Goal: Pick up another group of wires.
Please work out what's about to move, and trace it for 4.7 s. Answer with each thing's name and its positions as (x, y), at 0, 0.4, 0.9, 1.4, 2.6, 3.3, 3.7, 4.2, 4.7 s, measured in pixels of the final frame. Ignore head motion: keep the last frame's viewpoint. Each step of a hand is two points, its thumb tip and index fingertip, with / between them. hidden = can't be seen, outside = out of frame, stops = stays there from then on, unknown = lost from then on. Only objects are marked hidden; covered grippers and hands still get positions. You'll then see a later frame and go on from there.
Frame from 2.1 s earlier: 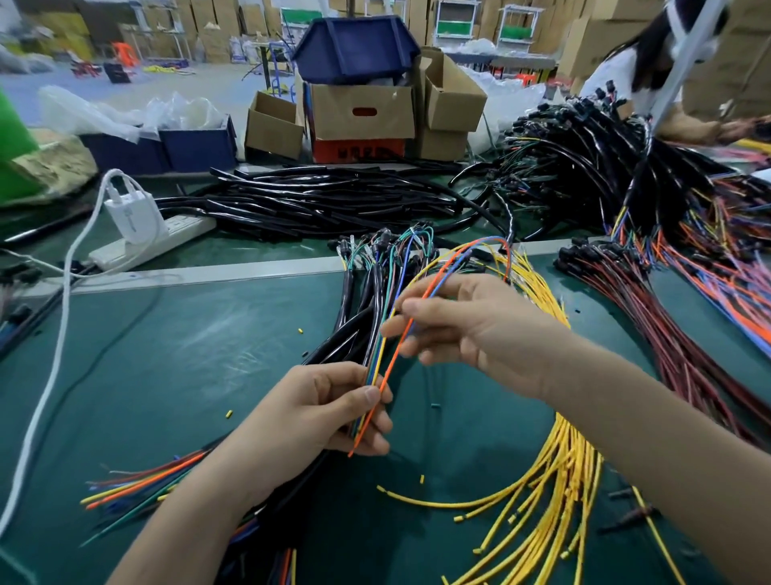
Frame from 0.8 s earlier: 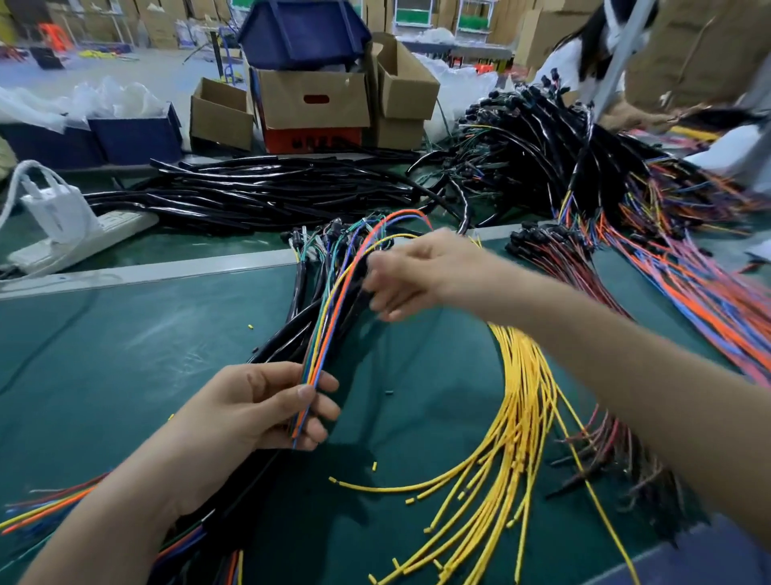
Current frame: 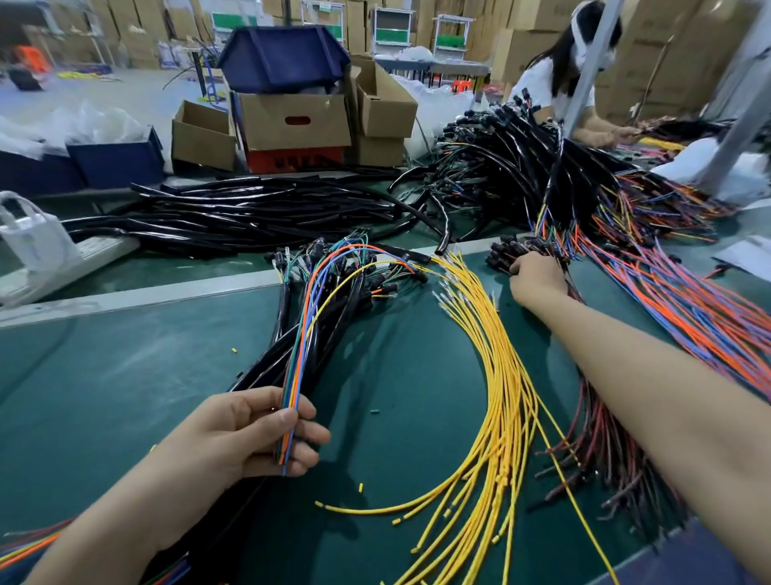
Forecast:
multicolored wire bundle: (316, 296) (315, 296) (314, 290) (313, 294) (308, 298) (313, 290) (320, 289) (324, 292) (351, 292)
red and black wire with connector: hidden hidden hidden (534, 218) (378, 335) (329, 314) (349, 299) (343, 300) hidden
left hand: (299, 418)/(313, 424) (298, 420)/(315, 423) (300, 419)/(316, 424) (297, 421)/(312, 426) (296, 414)/(310, 419) (298, 405)/(329, 388) (295, 413)/(329, 398) (287, 402)/(312, 411) (306, 407)/(276, 436)
right hand: (526, 277)/(518, 274) (510, 278)/(503, 277) (520, 273)/(526, 272) (516, 164)/(508, 178) (325, 202)/(322, 226) (372, 227)/(365, 240) (400, 231)/(395, 232) (400, 238)/(390, 263) (250, 393)/(251, 375)

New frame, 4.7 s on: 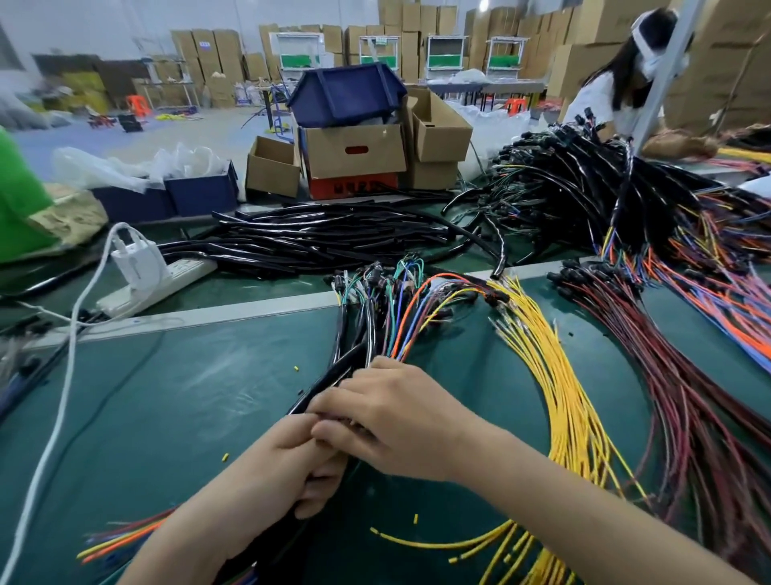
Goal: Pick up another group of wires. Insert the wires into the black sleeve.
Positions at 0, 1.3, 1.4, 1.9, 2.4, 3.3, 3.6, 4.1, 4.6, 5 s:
multicolored wire bundle: (410, 320) (490, 360) (491, 363) (484, 371) (498, 367) (526, 354) stops
black sleeve: hidden hidden hidden (248, 253) (270, 276) (266, 388) (263, 386) (265, 379) (262, 365) (271, 375)
left hand: (364, 430)/(336, 458) (278, 285)/(285, 270) (267, 286)/(281, 259) (269, 272)/(284, 263) (373, 245)/(378, 233) (382, 340)/(390, 326) (381, 341)/(389, 324) (387, 349)/(399, 330) (402, 356)/(408, 338) (400, 352)/(405, 336)
right hand: (313, 413)/(313, 395) (373, 379)/(369, 376) (372, 378)/(366, 375) (375, 380)/(366, 378) (396, 356)/(397, 360) (410, 334)/(405, 334) (410, 340)/(397, 333) (415, 341)/(402, 346) (420, 350)/(408, 356) (417, 352)/(410, 357)

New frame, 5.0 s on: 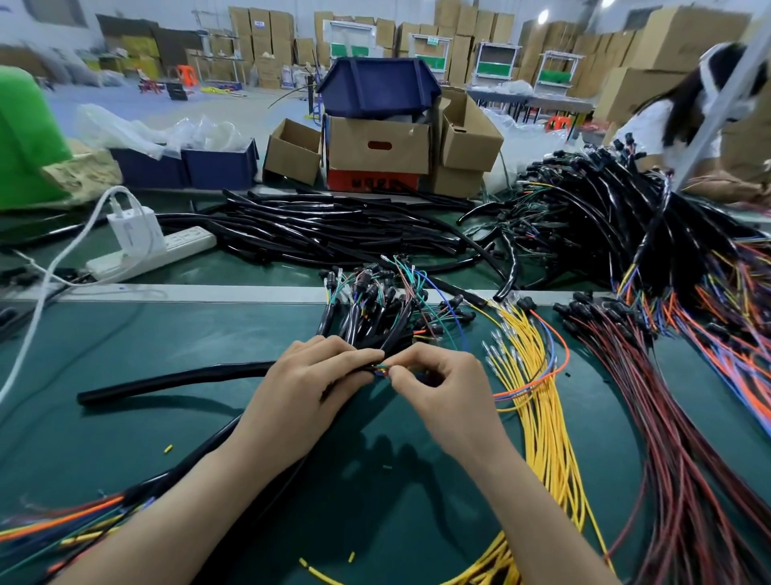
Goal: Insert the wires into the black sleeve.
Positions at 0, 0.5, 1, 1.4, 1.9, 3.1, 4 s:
multicolored wire bundle: (504, 396) (504, 394) (503, 393) (511, 393) (511, 388) (495, 378) (493, 392)
black sleeve: (227, 372) (224, 372) (225, 380) (231, 383) (224, 389) stops
left hand: (370, 369)/(382, 351) (371, 372)/(381, 342) (374, 375)/(379, 343) (377, 379)/(385, 346) (369, 374)/(381, 340) (370, 392)/(371, 391) (369, 373)/(377, 377)
right hand: (391, 371)/(381, 375) (388, 366)/(378, 362) (387, 371)/(376, 368) (382, 373)/(386, 375) (383, 373)/(381, 368) (373, 379)/(365, 376) (379, 371)/(388, 379)

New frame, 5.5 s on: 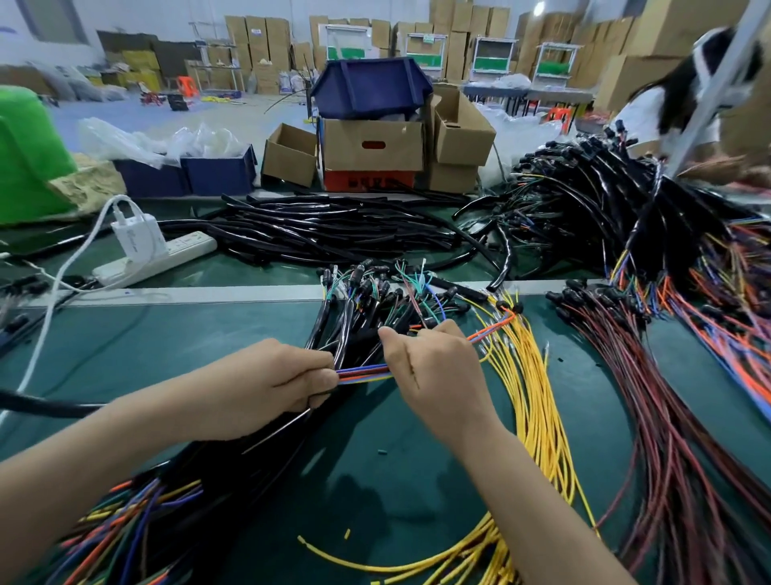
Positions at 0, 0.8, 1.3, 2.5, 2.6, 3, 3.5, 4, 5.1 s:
multicolored wire bundle: (379, 372) (376, 383) (374, 388) (361, 407) (358, 409) (364, 408) (355, 392) (370, 424) (353, 424)
black sleeve: (90, 411) (61, 417) (46, 420) (96, 402) (108, 410) (143, 397) (89, 413) (133, 414) (20, 457)

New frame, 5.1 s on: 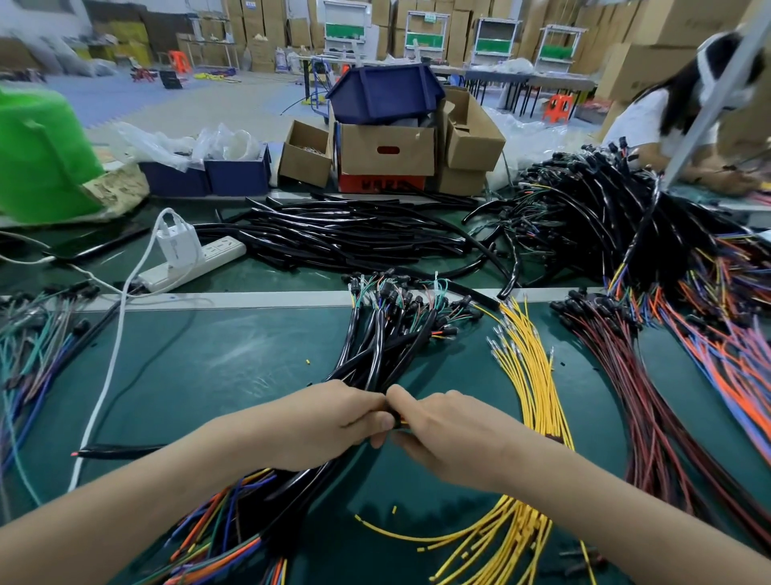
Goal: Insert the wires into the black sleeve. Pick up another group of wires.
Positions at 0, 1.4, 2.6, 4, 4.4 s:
multicolored wire bundle: (401, 425) (402, 415) (403, 389) (298, 425) (298, 425)
black sleeve: (157, 452) hidden (374, 399) (298, 425) (298, 425)
left hand: (396, 412)/(383, 436) (414, 409)/(397, 425) (351, 411)/(340, 429) (57, 404)/outside (1, 436)/(12, 419)
right hand: (389, 431)/(393, 416) (383, 426)/(385, 376) (431, 401)/(465, 373) (327, 372)/(344, 351) (322, 379)/(337, 354)

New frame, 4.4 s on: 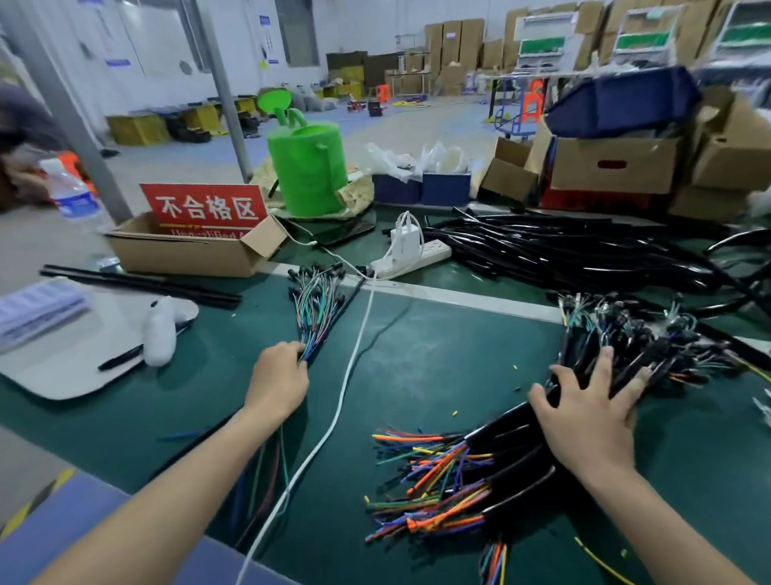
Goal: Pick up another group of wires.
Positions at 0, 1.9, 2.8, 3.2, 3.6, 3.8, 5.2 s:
green and blue wire bundle: (301, 356) (724, 304) (650, 330) (649, 337) (653, 341) (657, 343) (663, 347)
yellow wire: hidden hidden outside (678, 359) (691, 331) (713, 306) (676, 357)
left hand: (298, 356)/(302, 347) (663, 405)/(666, 447) (630, 400)/(639, 417) (617, 398)/(636, 418) (617, 404)/(648, 419) (616, 403)/(647, 419) (614, 408)/(631, 438)
right hand: (537, 385)/(550, 366) (728, 201)/(712, 216) outside outside outside outside outside

